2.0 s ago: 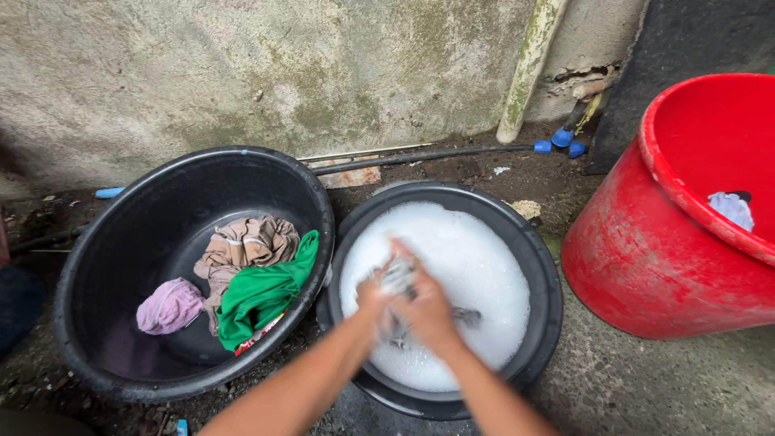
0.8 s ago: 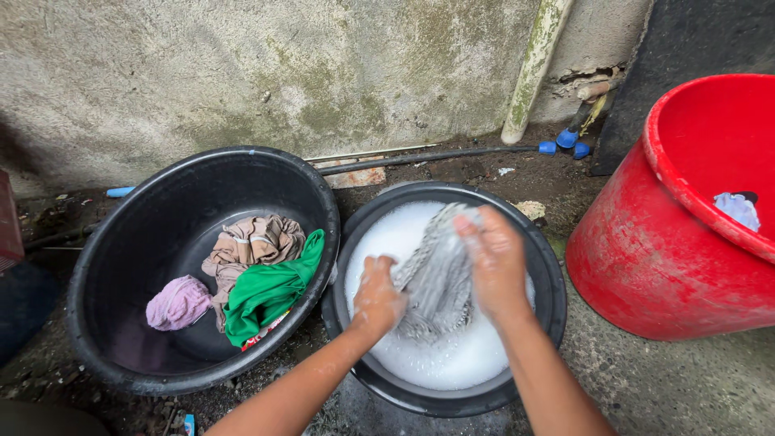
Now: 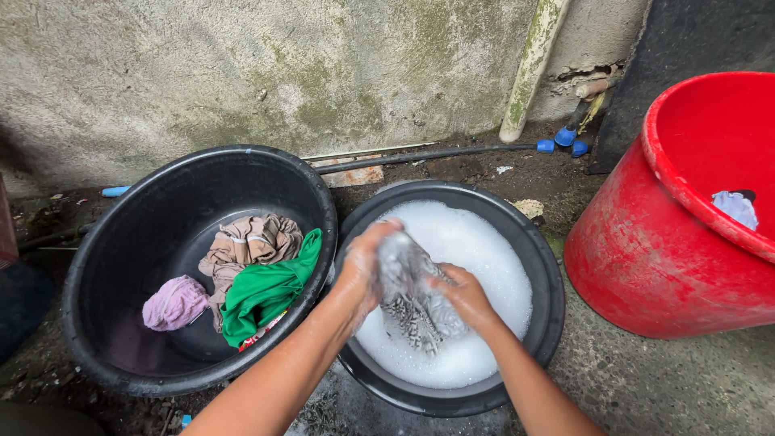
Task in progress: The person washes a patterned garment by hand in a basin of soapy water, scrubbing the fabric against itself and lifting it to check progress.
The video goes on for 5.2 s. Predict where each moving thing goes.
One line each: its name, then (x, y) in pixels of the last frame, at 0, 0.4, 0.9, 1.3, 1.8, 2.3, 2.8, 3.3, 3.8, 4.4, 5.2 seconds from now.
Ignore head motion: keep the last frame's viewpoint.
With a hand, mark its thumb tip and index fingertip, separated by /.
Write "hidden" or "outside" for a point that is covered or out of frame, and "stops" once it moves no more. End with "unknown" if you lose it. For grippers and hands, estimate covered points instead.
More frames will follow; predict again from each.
gray and white patterned garment: (415, 293) (392, 283) (428, 287) (439, 306) (438, 290) (437, 283) (412, 298) (407, 292) (433, 318) (442, 290) (404, 289)
left hand: (394, 223)/(403, 230) (407, 277)/(423, 277) (413, 272)/(418, 277) (438, 263)/(431, 277) (424, 276)/(415, 253) (387, 277)/(398, 266) (402, 235)/(411, 236) (390, 272)/(406, 275) (438, 263)/(429, 273) (413, 288)/(404, 278) (387, 283)/(394, 276)
right hand: (423, 281)/(426, 264) (361, 291)/(358, 265) (422, 250)/(434, 259) (441, 274)/(447, 258) (437, 257)/(434, 256) (488, 233)/(485, 231) (422, 278)/(416, 264) (370, 277)/(374, 276) (440, 262)/(444, 252) (472, 237)/(471, 214) (369, 301)/(362, 277)

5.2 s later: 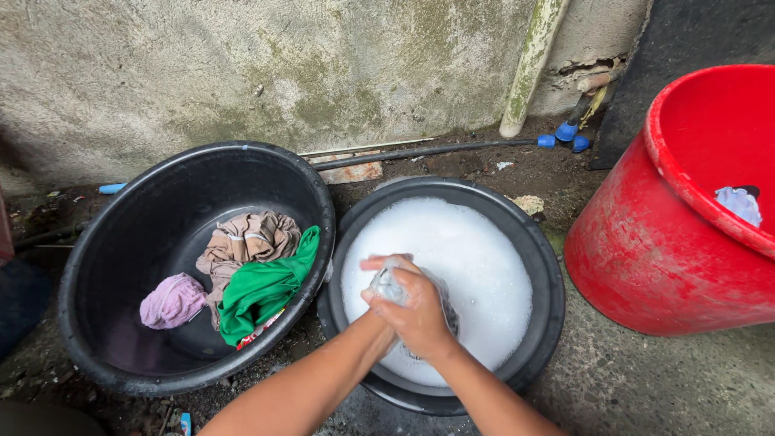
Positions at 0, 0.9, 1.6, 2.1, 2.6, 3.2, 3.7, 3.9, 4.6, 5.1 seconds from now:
gray and white patterned garment: (402, 288) (438, 299) (433, 278) (436, 229) (449, 255) (442, 284) (440, 292) (429, 302) (418, 286) (435, 287)
left hand: (386, 282)/(393, 275) (446, 268)/(449, 275) (424, 265)/(430, 248) (438, 291)/(436, 272) (391, 262)/(396, 255) (413, 297)/(403, 282) (398, 262)/(406, 264) (422, 258)/(422, 261) (396, 234)/(399, 235) (425, 280)/(411, 228)
right hand: (366, 302)/(359, 277) (454, 238)/(460, 231) (457, 257)/(439, 249) (511, 191)/(494, 181) (524, 197)/(522, 201) (473, 243)/(457, 233) (491, 251)/(487, 245) (454, 264)/(446, 263) (448, 277)/(434, 269) (448, 243)/(434, 232)

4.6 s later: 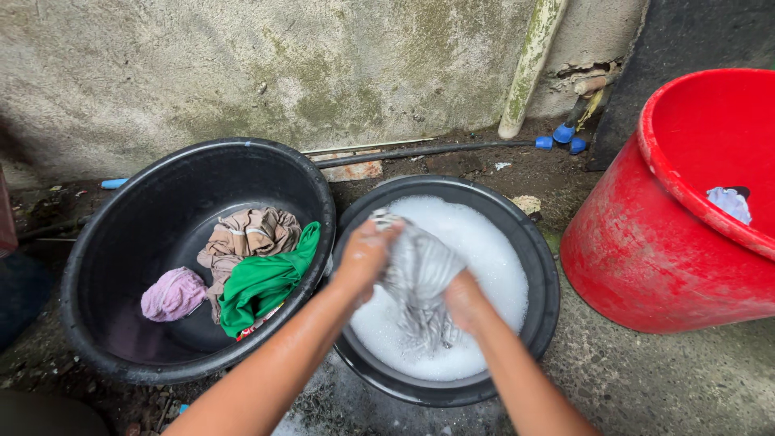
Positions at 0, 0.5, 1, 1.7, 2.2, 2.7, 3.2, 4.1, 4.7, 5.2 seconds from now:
gray and white patterned garment: (419, 279) (436, 277) (420, 274) (412, 274) (406, 278) (422, 290) (407, 310) (461, 313) (421, 281) (415, 307)
left hand: (397, 226)/(401, 228) (426, 271)/(413, 221) (406, 218)/(403, 216) (390, 191)/(394, 192) (373, 229)/(372, 229) (357, 238)/(354, 242) (391, 282)/(407, 289) (451, 259)/(436, 262) (398, 216)/(404, 221) (394, 276)/(403, 273)
right hand: (448, 271)/(434, 263) (449, 234)/(435, 224) (433, 301)/(438, 276) (441, 269)/(443, 279) (444, 274)/(461, 277) (464, 282)/(465, 268) (382, 289)/(390, 289) (445, 242)/(454, 256) (443, 289)/(444, 291) (367, 311)/(369, 306)

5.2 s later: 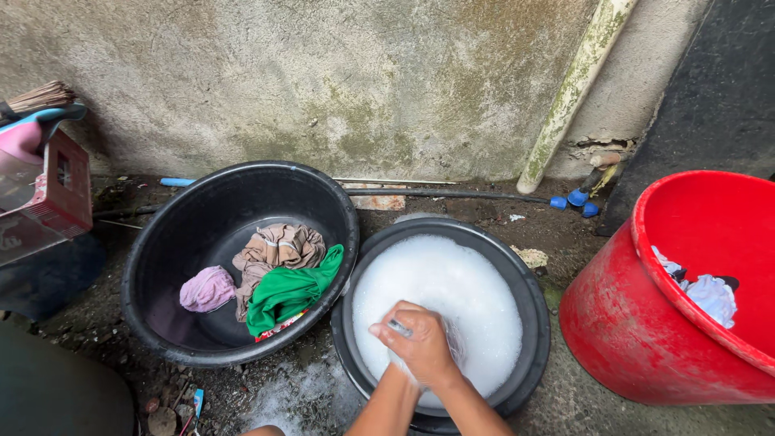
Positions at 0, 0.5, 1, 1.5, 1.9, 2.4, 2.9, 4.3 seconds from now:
gray and white patterned garment: (414, 337) (457, 349) (442, 333) (440, 325) (431, 324) (438, 329) (454, 341) (409, 324)
left hand: (401, 307)/(409, 307) (451, 305)/(449, 303) (437, 282)/(443, 306) (410, 276)/(418, 293) (401, 270)/(408, 270) (394, 314)/(405, 309) (462, 293)/(448, 302) (402, 305)/(417, 304)
right hand: (377, 333)/(379, 329) (470, 293)/(473, 296) (459, 287)/(447, 288) (462, 304)/(457, 302) (459, 315)/(450, 313) (381, 333)/(375, 325) (469, 311)/(470, 299) (383, 331)/(381, 317)

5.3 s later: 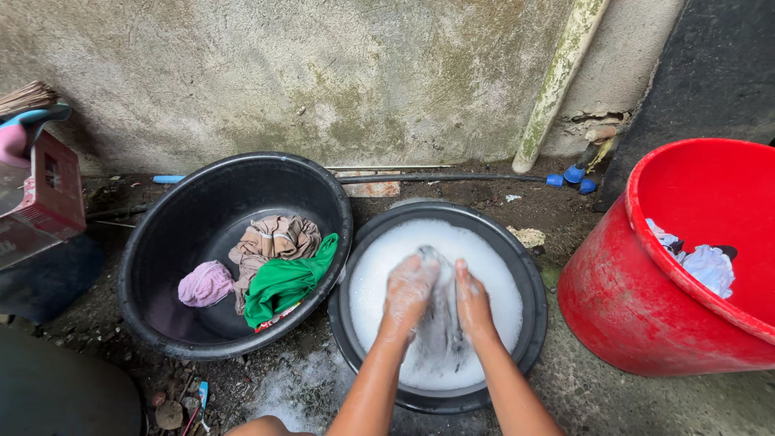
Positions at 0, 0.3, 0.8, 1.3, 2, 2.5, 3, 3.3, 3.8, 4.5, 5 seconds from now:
gray and white patterned garment: (438, 309) (421, 300) (439, 312) (424, 300) (412, 313) (446, 315) (429, 306) (427, 310) (407, 316) (442, 318) (429, 305)
left hand: (440, 265)/(446, 263) (401, 246)/(391, 242) (444, 300)/(427, 261) (383, 242)/(385, 242) (421, 285)/(436, 286) (436, 287)/(427, 275) (434, 258)/(437, 263) (386, 248)/(386, 249) (422, 288)/(423, 290) (444, 287)/(440, 283) (432, 260)/(433, 263)
right hand: (458, 265)/(453, 275) (441, 294)/(436, 294) (442, 274)/(439, 279) (461, 312)/(473, 291) (396, 293)/(403, 291) (463, 277)/(467, 278) (433, 292)/(433, 285) (448, 289)/(448, 275) (407, 298)/(414, 289) (441, 274)/(431, 271) (444, 279)/(435, 277)

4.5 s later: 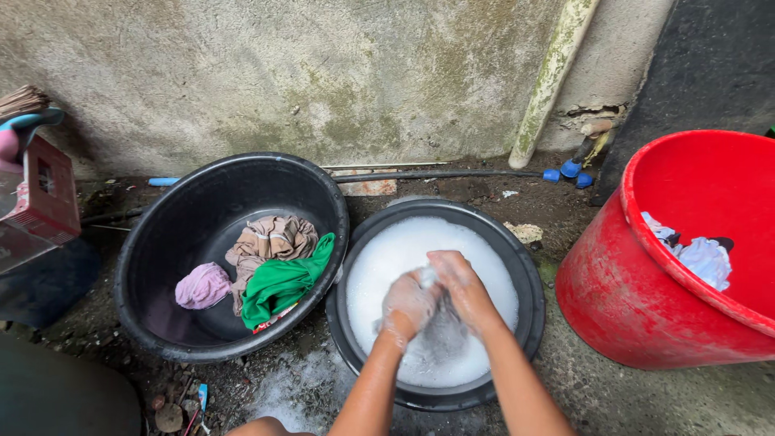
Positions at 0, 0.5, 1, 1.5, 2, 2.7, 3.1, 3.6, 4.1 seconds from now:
gray and white patterned garment: (438, 315) (425, 302) (436, 310) (410, 302) (410, 312) (451, 321) (425, 303) (404, 299) (445, 315)
left hand: (440, 283)/(436, 280) (426, 257)/(428, 259) (445, 292)/(428, 254) (349, 230)/(354, 229) (427, 284)/(435, 287) (458, 299)/(438, 286) (393, 245)/(392, 240) (403, 275)/(413, 276) (432, 271)/(425, 278)
right hand: (436, 270)/(427, 267) (440, 275)/(431, 273) (447, 269)/(438, 274) (442, 301)/(446, 295) (394, 288)/(401, 293) (443, 264)/(445, 280) (447, 300)/(455, 298) (376, 299)/(381, 294) (461, 277)/(465, 279)

